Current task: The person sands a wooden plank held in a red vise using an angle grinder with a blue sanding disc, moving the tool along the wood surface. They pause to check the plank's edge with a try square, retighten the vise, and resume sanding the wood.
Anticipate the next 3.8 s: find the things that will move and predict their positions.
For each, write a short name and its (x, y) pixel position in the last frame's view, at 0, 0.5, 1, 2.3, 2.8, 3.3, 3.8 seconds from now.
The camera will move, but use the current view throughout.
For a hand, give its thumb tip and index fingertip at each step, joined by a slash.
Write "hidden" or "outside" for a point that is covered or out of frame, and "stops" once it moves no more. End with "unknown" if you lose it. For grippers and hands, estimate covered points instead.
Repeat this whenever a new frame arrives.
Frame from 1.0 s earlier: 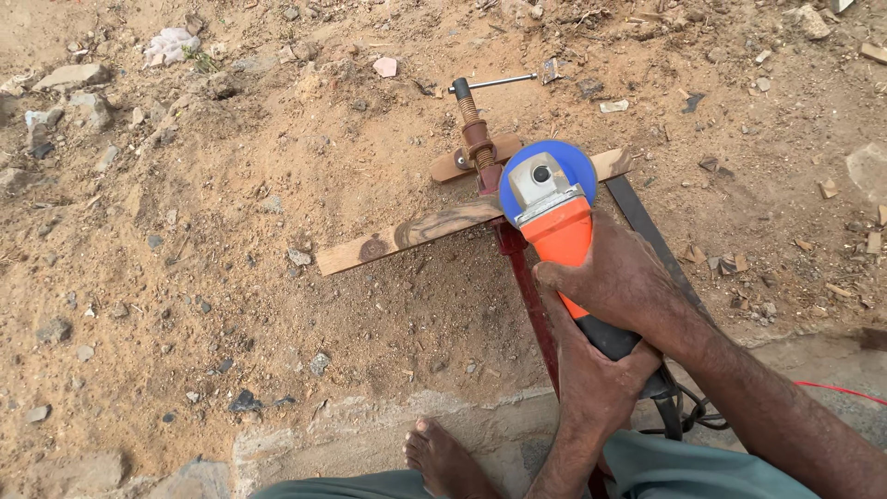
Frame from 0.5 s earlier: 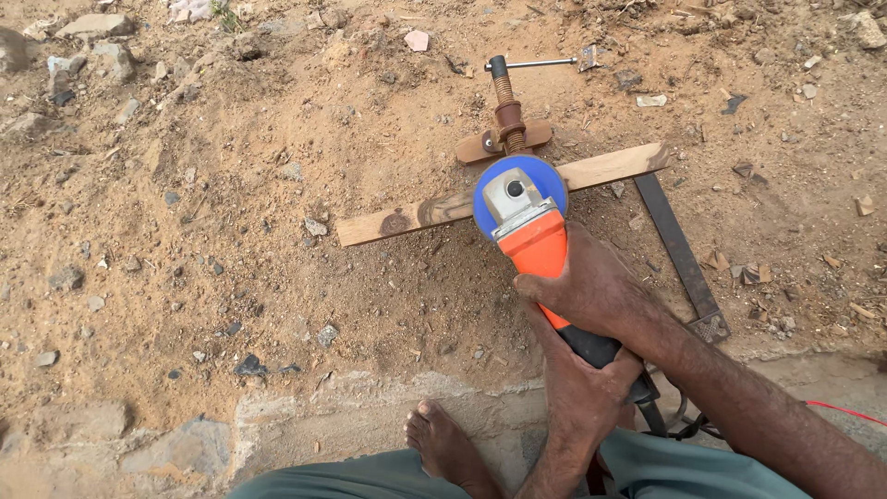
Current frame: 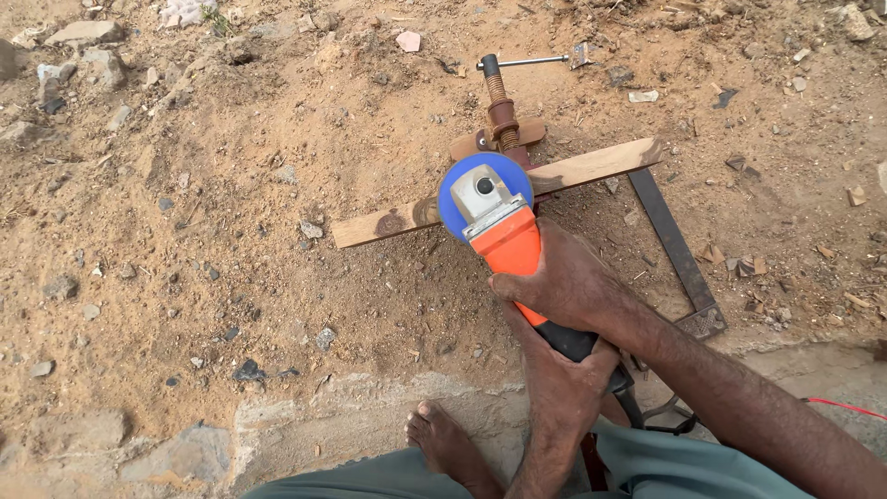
orange angle grinder with blue sanding disc: (509, 244) (558, 241) (480, 249) (510, 246) (552, 240) (620, 225) (552, 239)
left hand: (615, 337)/(504, 294) (661, 346)/(553, 276) (582, 334)/(473, 291) (616, 336)/(503, 288) (663, 340)/(552, 285) (718, 345)/(629, 274) (654, 333)/(544, 279)
right hand: (499, 287)/(520, 261) (540, 282)/(571, 253) (472, 291)/(498, 247) (502, 283)/(522, 242) (538, 282)/(564, 244) (586, 265)/(628, 217) (535, 275)/(555, 237)

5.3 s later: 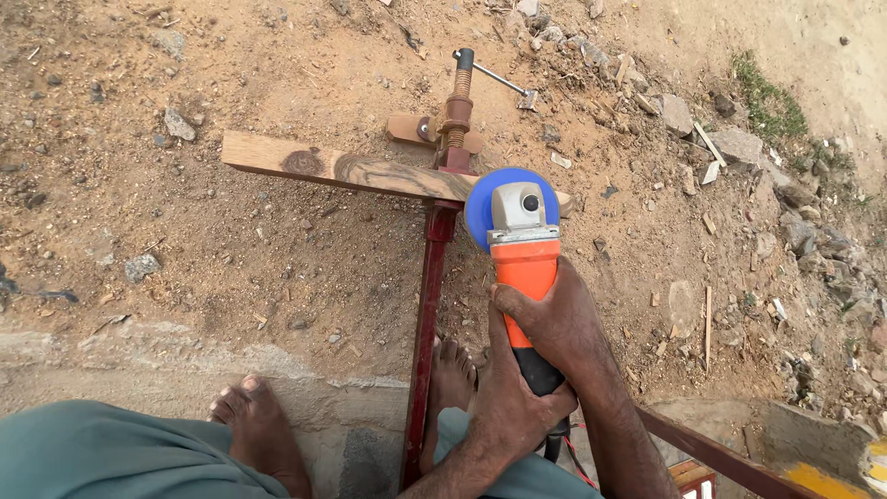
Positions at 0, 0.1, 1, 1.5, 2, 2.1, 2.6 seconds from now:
orange angle grinder with blue sanding disc: (527, 270) (539, 271) (480, 273) (543, 282) (447, 270) (468, 278) (552, 282)
left hand: (577, 389)/(494, 300) (592, 391)/(512, 298) (540, 391)/(457, 310) (587, 399)/(531, 320) (515, 382)/(437, 312) (536, 389)/(452, 316) (601, 386)/(523, 301)
right hand: (499, 294)/(522, 272) (515, 295)/(537, 276) (459, 302)/(487, 273) (513, 302)/(539, 281) (436, 297)/(463, 263) (454, 305)/(481, 271) (529, 300)/(544, 278)

